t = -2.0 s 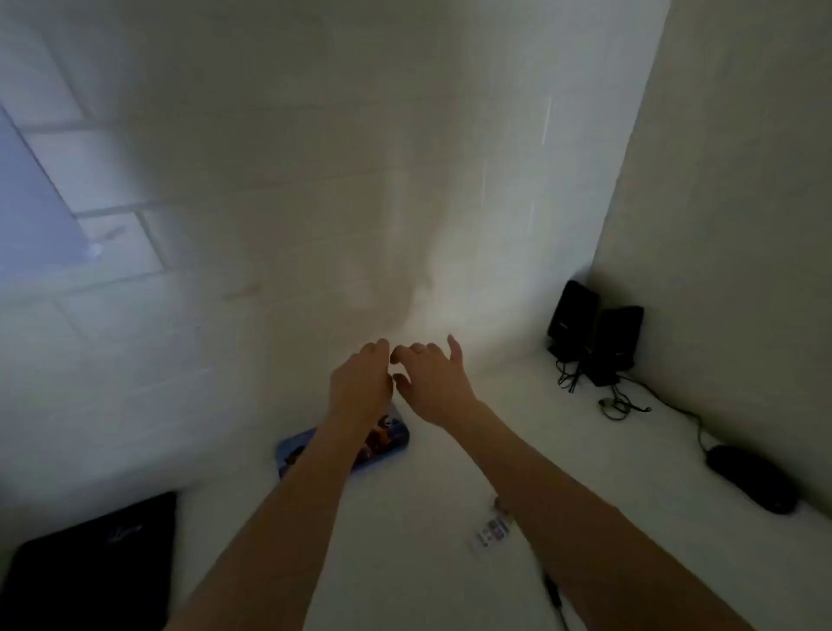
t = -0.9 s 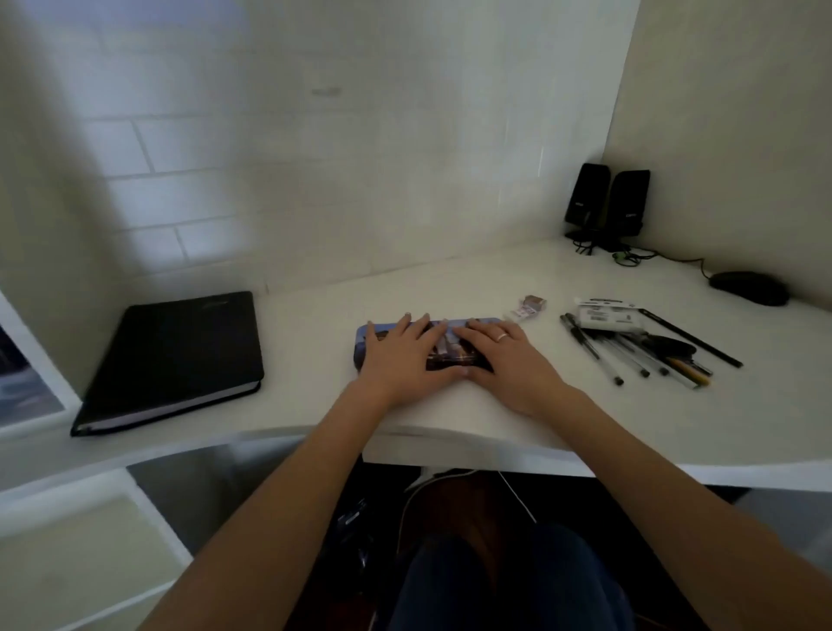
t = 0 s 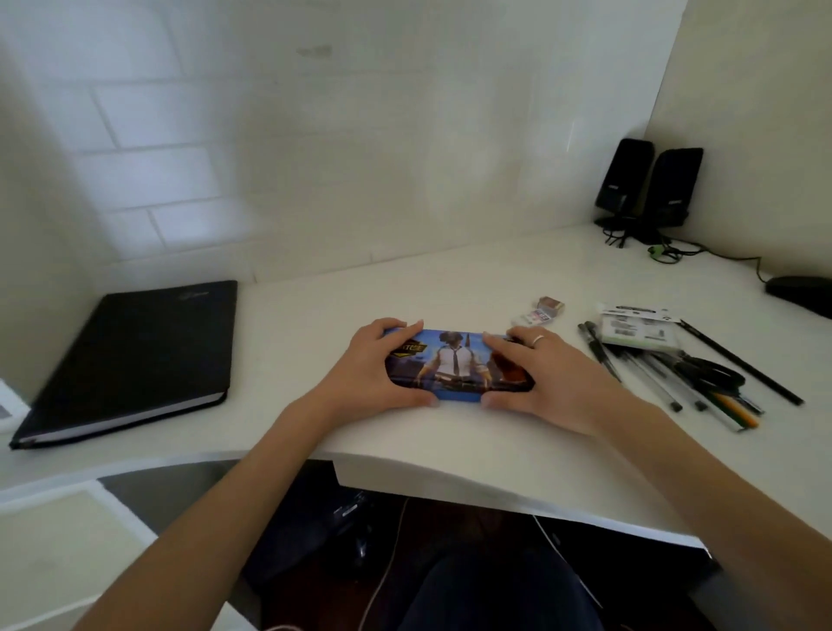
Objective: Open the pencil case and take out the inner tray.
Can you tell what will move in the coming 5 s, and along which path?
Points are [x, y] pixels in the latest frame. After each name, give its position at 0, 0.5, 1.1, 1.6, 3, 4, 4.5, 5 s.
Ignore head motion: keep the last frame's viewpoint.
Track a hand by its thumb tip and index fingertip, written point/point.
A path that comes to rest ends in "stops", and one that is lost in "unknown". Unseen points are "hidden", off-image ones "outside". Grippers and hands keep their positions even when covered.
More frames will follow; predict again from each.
blue pencil case: [458, 364] [457, 366] [458, 363] [452, 356] [446, 321] [391, 300] [420, 304] [428, 296]
blue inner tray: hidden hidden hidden [457, 355] [443, 344] [430, 372] [464, 375] [478, 372]
left hand: [433, 399]/[422, 321] [438, 398]/[424, 324] [438, 397]/[422, 310] [420, 378]/[369, 288] [376, 281]/[376, 279] [316, 282]/[329, 286] [377, 292]/[354, 266] [432, 314]/[435, 294]
right hand: [478, 394]/[481, 327] [479, 386]/[480, 326] [482, 374]/[480, 324] [483, 323]/[485, 326] [445, 371]/[438, 364] [457, 383]/[451, 382] [478, 401]/[472, 396] [554, 347]/[544, 349]

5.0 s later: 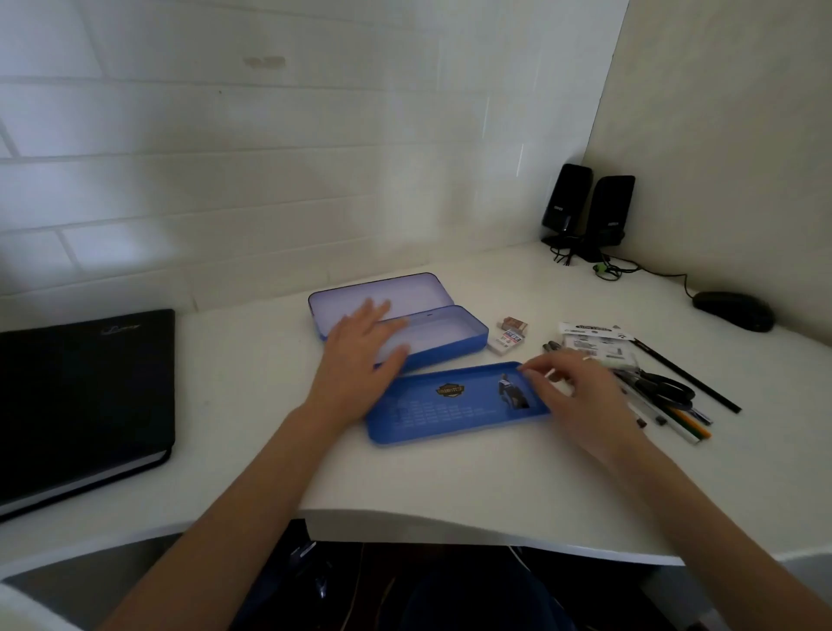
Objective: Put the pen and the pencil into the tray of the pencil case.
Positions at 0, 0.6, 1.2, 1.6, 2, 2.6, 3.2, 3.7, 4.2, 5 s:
blue inner tray: [455, 402] [474, 406] [522, 418] [530, 424] [530, 424] [522, 414] [523, 409] [525, 412] stops
green pencil: [676, 418] hidden hidden [589, 358] [568, 341] [532, 389] [547, 385] stops
orange pencil: [688, 420] [688, 420] [688, 420] [688, 420] [688, 420] [688, 420] [625, 350] [621, 354] [586, 356] [576, 356]
left hand: [406, 344]/[404, 321] [458, 396]/[460, 385] [496, 399]/[508, 390] [503, 380]/[521, 385] [497, 380]/[503, 379] [505, 369]/[501, 364] [488, 380]/[500, 365] [490, 382]/[502, 370] stops
right hand: [528, 372]/[519, 375] [612, 366]/[597, 352] [624, 366]/[626, 369] [600, 366]/[601, 372] [578, 350]/[588, 358] [533, 395]/[525, 392] [671, 371]/[657, 367] [632, 374]/[637, 368] [632, 378]/[600, 359] [604, 369]/[617, 388]

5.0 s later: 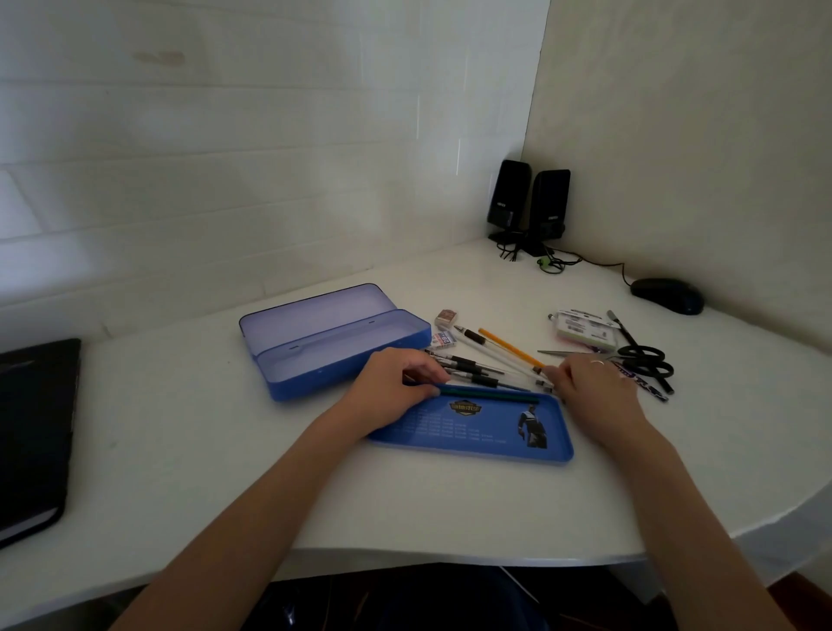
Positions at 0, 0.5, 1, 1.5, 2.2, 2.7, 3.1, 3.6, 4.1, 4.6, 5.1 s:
orange pencil: [520, 354] [472, 380] [459, 397] [478, 394] stops
patterned pencil: [643, 384] [643, 384] [643, 384] [643, 384] [643, 384] [643, 384] [643, 384] [643, 384] [585, 351] [547, 337] [506, 346]
black-handled scissors: [620, 358] [620, 358] [620, 358] [620, 358] [597, 363] [589, 360] [553, 309] [520, 345] [538, 345] stops
white packaged eraser: [586, 329] [586, 329] [586, 329] [586, 329] [586, 329] [586, 329] [586, 329] [586, 329] [586, 329] [521, 323] [486, 329]
left hand: [439, 389]/[450, 377] [415, 391]/[437, 351] [435, 401]/[446, 369] stops
right hand: [547, 364]/[562, 382] [514, 382]/[516, 387] [467, 399]/[465, 396] [548, 334]/[551, 335] [616, 335]/[620, 332] [606, 355]/[582, 332] [575, 320]/[567, 308] [546, 308]/[549, 313] [594, 352]/[597, 352] [580, 341]/[580, 335] [542, 340]/[545, 344]

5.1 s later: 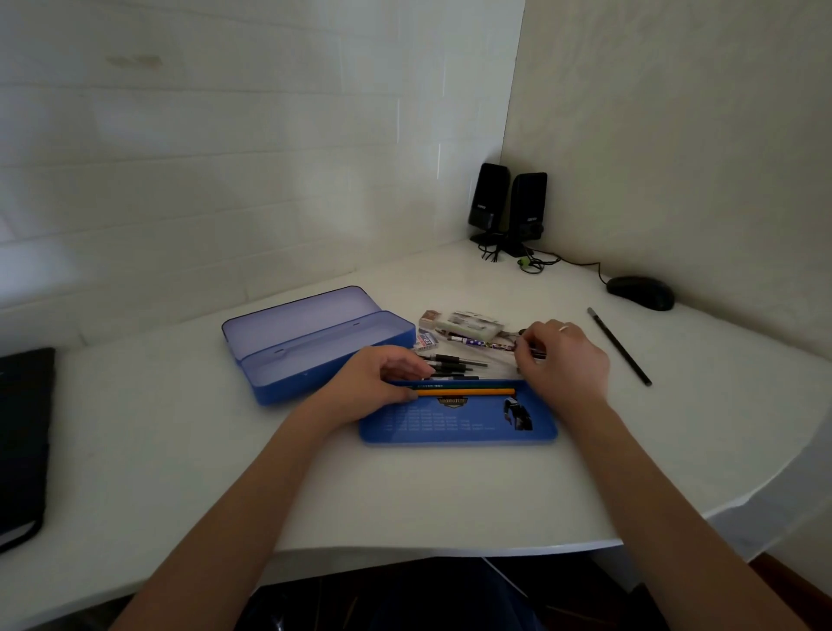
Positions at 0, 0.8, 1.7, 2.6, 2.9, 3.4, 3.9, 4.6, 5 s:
patterned pencil: [487, 343] [446, 391] [461, 397] stops
black pencil: [619, 346] [619, 346] [606, 329] [536, 322] [464, 392] [429, 404] [436, 402] [459, 402] [459, 402]
left hand: [418, 397]/[432, 370] [407, 407]/[427, 372] [407, 402]/[427, 378] [407, 399]/[426, 376] [400, 399]/[424, 373] [399, 396]/[423, 372] [409, 407]/[428, 378] stops
right hand: [523, 338]/[526, 342] [463, 390]/[456, 380] [599, 341]/[602, 327] [550, 335]/[544, 325] [492, 399]/[487, 393] [450, 408]/[432, 402] [449, 401]/[438, 397] [540, 362]/[533, 364] [535, 363]/[532, 364]

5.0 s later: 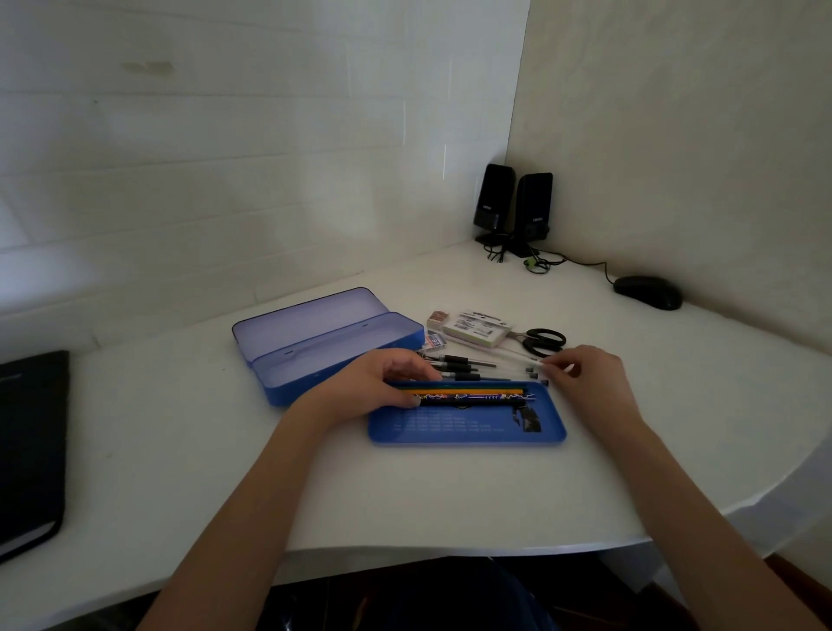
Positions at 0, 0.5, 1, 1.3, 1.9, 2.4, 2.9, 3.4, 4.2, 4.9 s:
white pencil: [510, 355] [507, 340] [480, 376] [468, 394] [464, 408] stops
clear pen with black grip: [478, 364] [478, 364] [478, 364] [478, 364] [478, 364] [478, 364] [477, 364] [477, 357] [460, 419] [457, 417]
right hand: [544, 363]/[541, 364] [574, 334]/[569, 330] [551, 348]/[544, 352] [532, 369]/[538, 377] [502, 406]/[515, 407] [529, 343]/[525, 332] [518, 363]/[512, 360] [519, 361]/[515, 358] [516, 422]/[507, 415] [486, 410]/[496, 414]

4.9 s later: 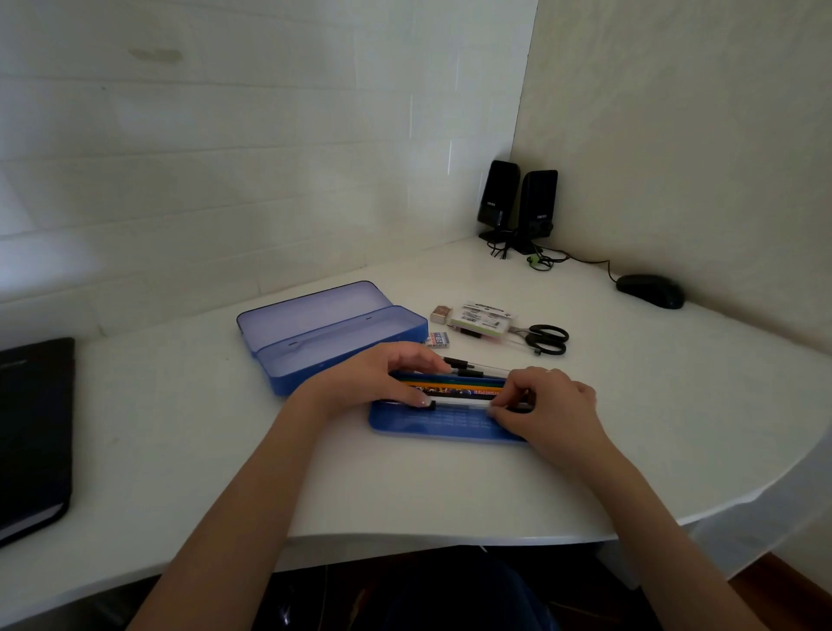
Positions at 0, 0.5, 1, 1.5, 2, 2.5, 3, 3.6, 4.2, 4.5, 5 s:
clear pen with black grip: [493, 340] [493, 340] [493, 340] [495, 341] [498, 346] [498, 346] [505, 339] [454, 413] stops
clear pen with black grip: [481, 368] [481, 368] [481, 368] [481, 368] [477, 363] [484, 356] [489, 361] [481, 359] [483, 363] [487, 348] [443, 425]
left hand: [431, 403]/[452, 370] [427, 410]/[454, 372] [428, 409]/[454, 372] [431, 407]/[453, 371] [432, 407]/[455, 373] [431, 408]/[451, 373] [433, 397]/[450, 372] [433, 366]/[437, 363] [431, 370]/[436, 362] [414, 346]/[430, 352] [417, 347]/[431, 353]
right hand: [489, 403]/[499, 407] [539, 362]/[533, 359] [515, 358]/[513, 357] [530, 347]/[525, 344] [504, 362]/[501, 361] [524, 360]/[521, 361] [531, 343]/[529, 340] [499, 367]/[491, 359] [505, 367]/[505, 365] [515, 359]/[513, 362] [469, 419]/[468, 414]

